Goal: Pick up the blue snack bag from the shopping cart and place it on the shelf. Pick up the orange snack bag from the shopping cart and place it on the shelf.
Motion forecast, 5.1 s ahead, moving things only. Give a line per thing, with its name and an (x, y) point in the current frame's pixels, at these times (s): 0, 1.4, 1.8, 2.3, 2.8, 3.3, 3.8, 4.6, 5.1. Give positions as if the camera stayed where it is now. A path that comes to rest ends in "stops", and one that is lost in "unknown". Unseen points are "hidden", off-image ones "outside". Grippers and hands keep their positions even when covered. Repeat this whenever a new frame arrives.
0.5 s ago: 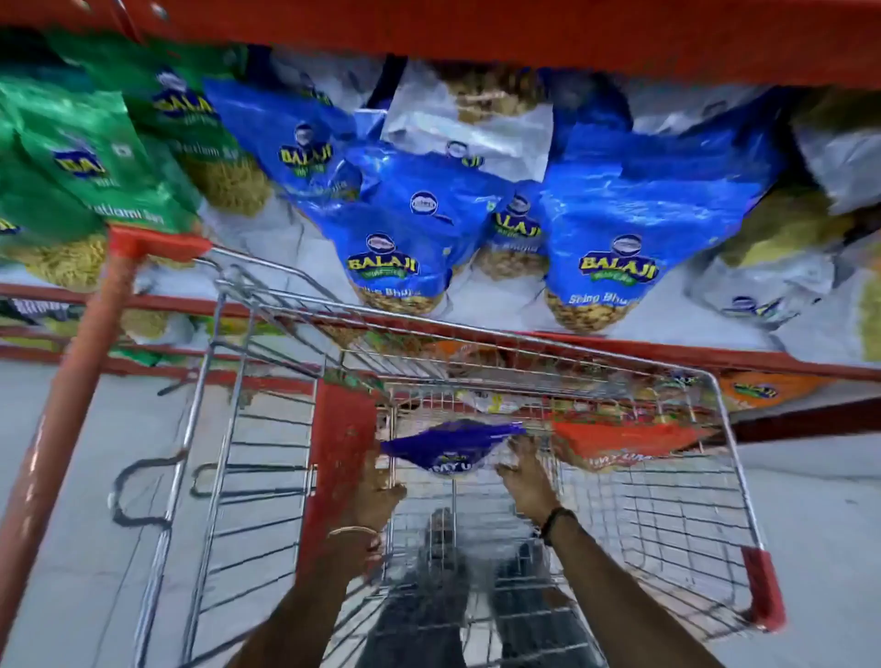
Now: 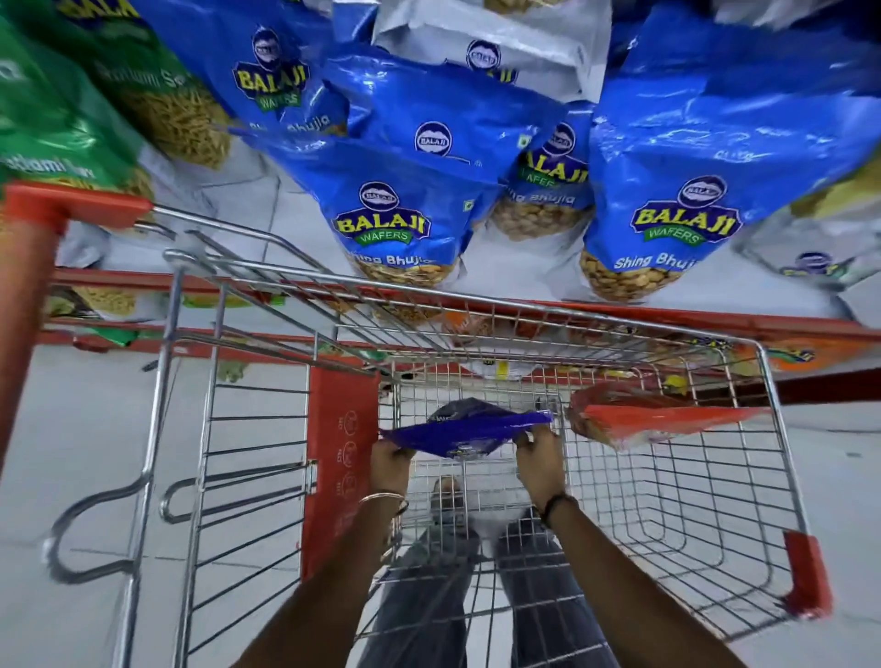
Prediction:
orange Numyums snack bag: (647, 417) (647, 417) (647, 417) (647, 417) (647, 417) (647, 417) (640, 418) outside hidden

